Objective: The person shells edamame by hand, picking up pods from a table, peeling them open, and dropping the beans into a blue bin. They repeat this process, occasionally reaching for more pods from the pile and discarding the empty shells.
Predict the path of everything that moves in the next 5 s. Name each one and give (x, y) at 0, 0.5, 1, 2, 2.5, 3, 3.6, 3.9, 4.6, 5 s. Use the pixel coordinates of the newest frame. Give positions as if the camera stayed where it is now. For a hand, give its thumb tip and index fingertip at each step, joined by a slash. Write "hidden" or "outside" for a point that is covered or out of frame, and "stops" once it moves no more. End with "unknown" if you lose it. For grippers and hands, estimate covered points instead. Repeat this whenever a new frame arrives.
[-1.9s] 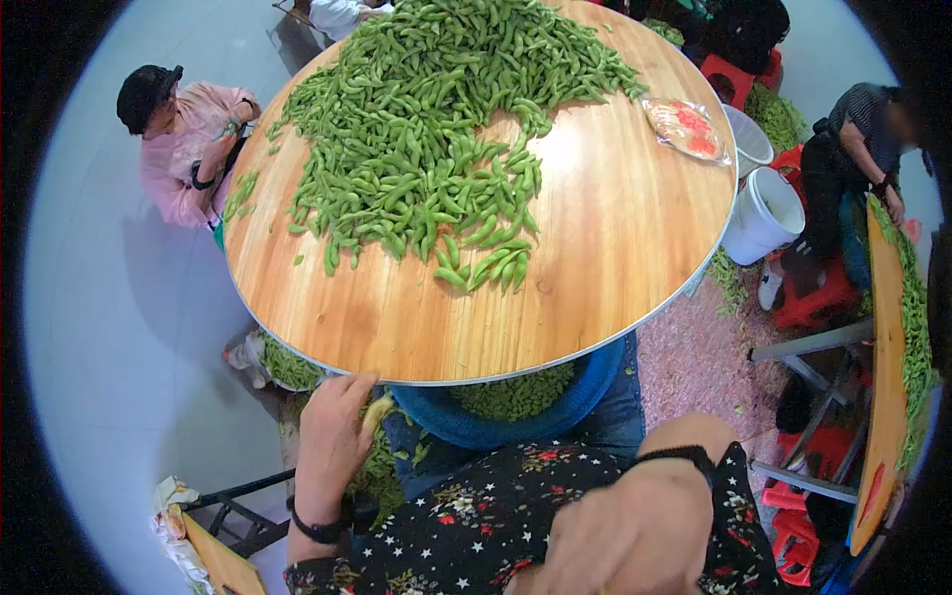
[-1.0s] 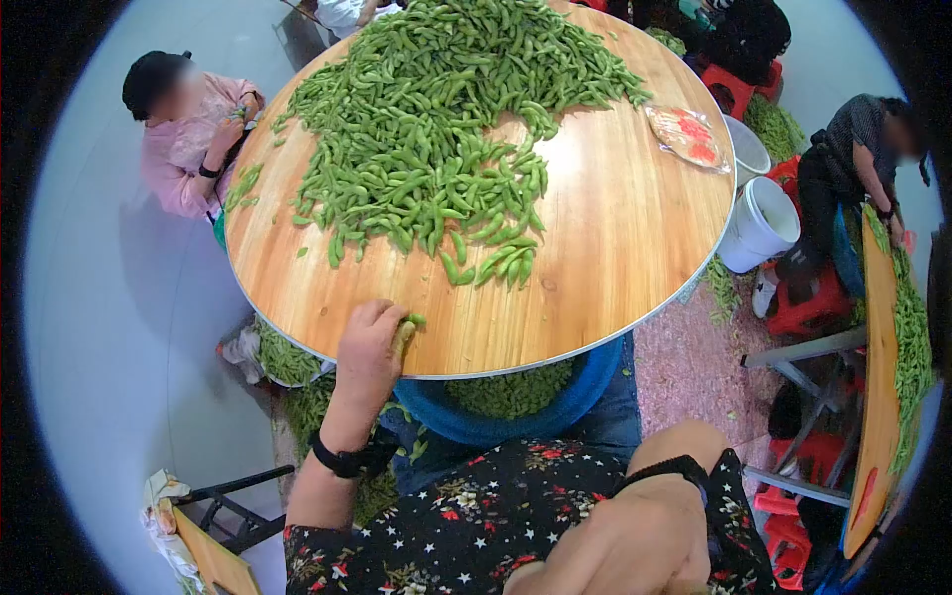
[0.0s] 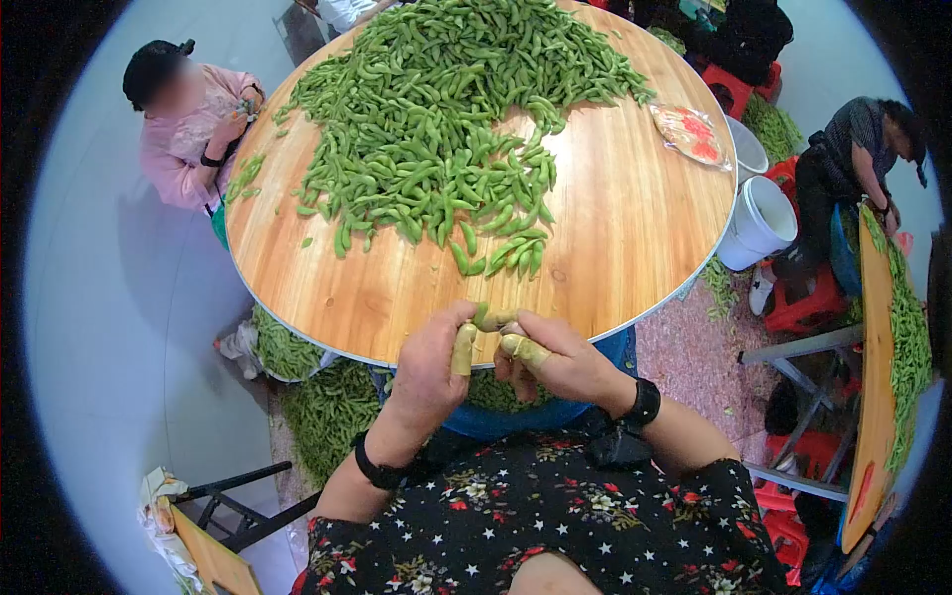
green edamame pod: (480, 314) (482, 309) (483, 324) (499, 317) (487, 295) (495, 304) (482, 291) (486, 294) (490, 312) (504, 311)
left hand: (471, 338)/(473, 311) (469, 332)/(475, 302) (463, 344)/(466, 302) (497, 338)/(497, 322) (470, 307)/(477, 295) (487, 317)/(491, 303) (469, 291)/(483, 285) (473, 291)/(484, 279) (478, 309)/(486, 297) (494, 320)/(500, 306)
right hand: (506, 334)/(500, 347) (503, 321)/(491, 326) (485, 337)/(481, 328) (509, 321)/(512, 334) (505, 301)/(516, 291) (499, 297)/(509, 293) (496, 293)/(492, 292) (498, 290)/(491, 286) (491, 302)/(485, 298) (501, 310)/(491, 299)

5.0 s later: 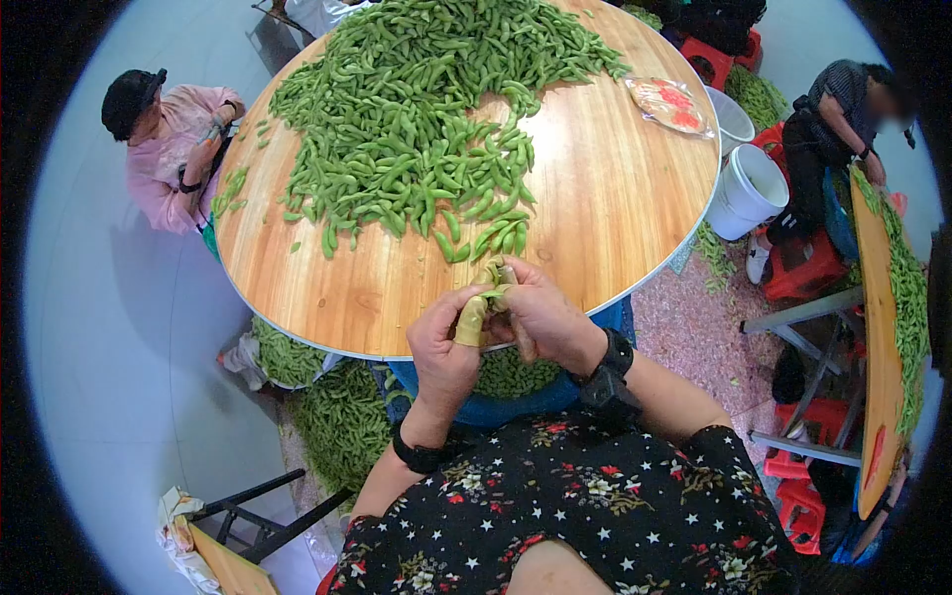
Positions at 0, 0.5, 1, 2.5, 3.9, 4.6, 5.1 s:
green edamame pod: (443, 245) (443, 245) (459, 260) (485, 290) hidden hidden hidden
green edamame pod: hidden hidden hidden hidden hidden (441, 248) (467, 282)
left hand: (479, 303)/(484, 289) (393, 324)/(389, 290) (442, 284)/(449, 265) (474, 305)/(485, 301) (388, 340)/(388, 316) (417, 235)/(422, 216) (459, 287)/(458, 269)
right hand: (486, 294)/(475, 284) (501, 395)/(481, 394) (497, 281)/(484, 267) (505, 303)/(507, 293) (492, 383)/(482, 372) (516, 278)/(494, 271) (498, 283)/(484, 271)

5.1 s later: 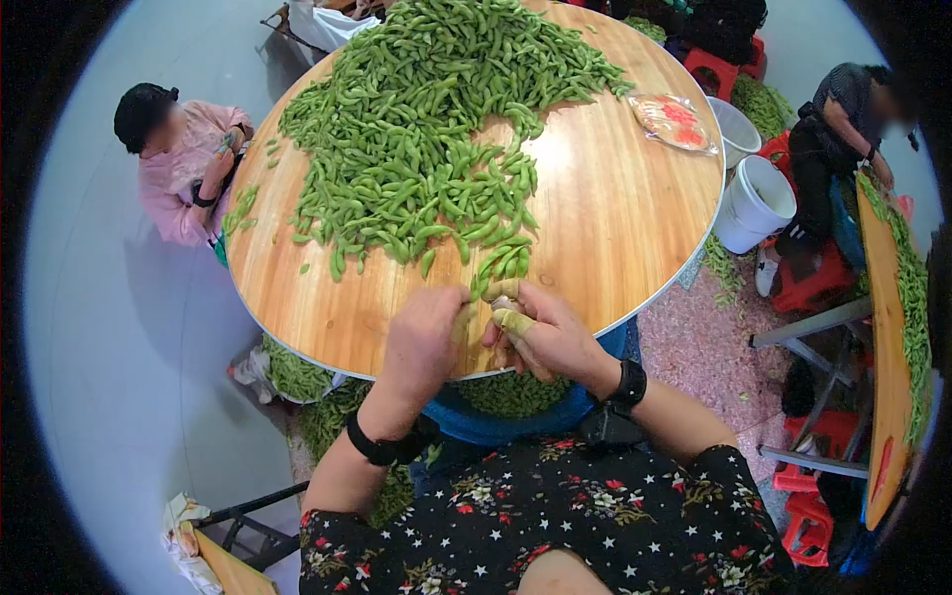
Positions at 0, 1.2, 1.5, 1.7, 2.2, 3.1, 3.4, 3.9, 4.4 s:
green edamame pod: (469, 309) (479, 339) (477, 348) (485, 347) (485, 355) (494, 382) (416, 346) (456, 337) (471, 350)
left hand: (461, 313)/(460, 296) (467, 342)/(472, 336) (479, 350)/(482, 331) (484, 357)/(487, 341) (483, 366)/(482, 352) (492, 397)/(489, 388) (413, 328)/(416, 325) (445, 335)/(449, 326) (465, 363)/(468, 347)
right hand: (498, 310)/(485, 297) (489, 351)/(491, 355) (505, 357)/(502, 345) (502, 348)/(507, 337) (503, 355)/(492, 342) (511, 383)/(508, 378) (486, 365)/(485, 354) (480, 337)/(477, 332) (490, 356)/(486, 334)

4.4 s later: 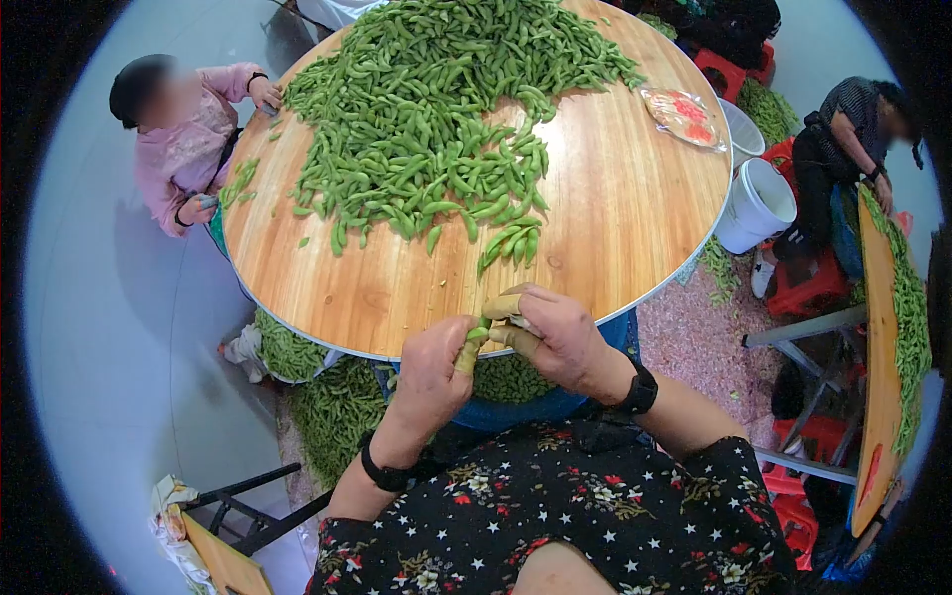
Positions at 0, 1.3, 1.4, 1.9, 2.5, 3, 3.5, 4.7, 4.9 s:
green edamame pod: hidden hidden hidden (485, 258) (493, 297) (493, 301) (481, 306) (501, 312) (499, 312)
left hand: (472, 342)/(476, 326) (395, 220)/(390, 205) (402, 182)/(397, 168) (465, 293)/(478, 253) (480, 333)/(486, 287) (484, 331)/(485, 297) (471, 299)/(484, 294) (495, 319)/(499, 303) (493, 322)/(495, 300)
right hand: (499, 335)/(497, 312) (479, 328)/(464, 308) (482, 318)/(473, 300) (499, 283)/(477, 271) (510, 307)/(494, 304) (502, 318)/(502, 326) (506, 316)/(510, 304) stops

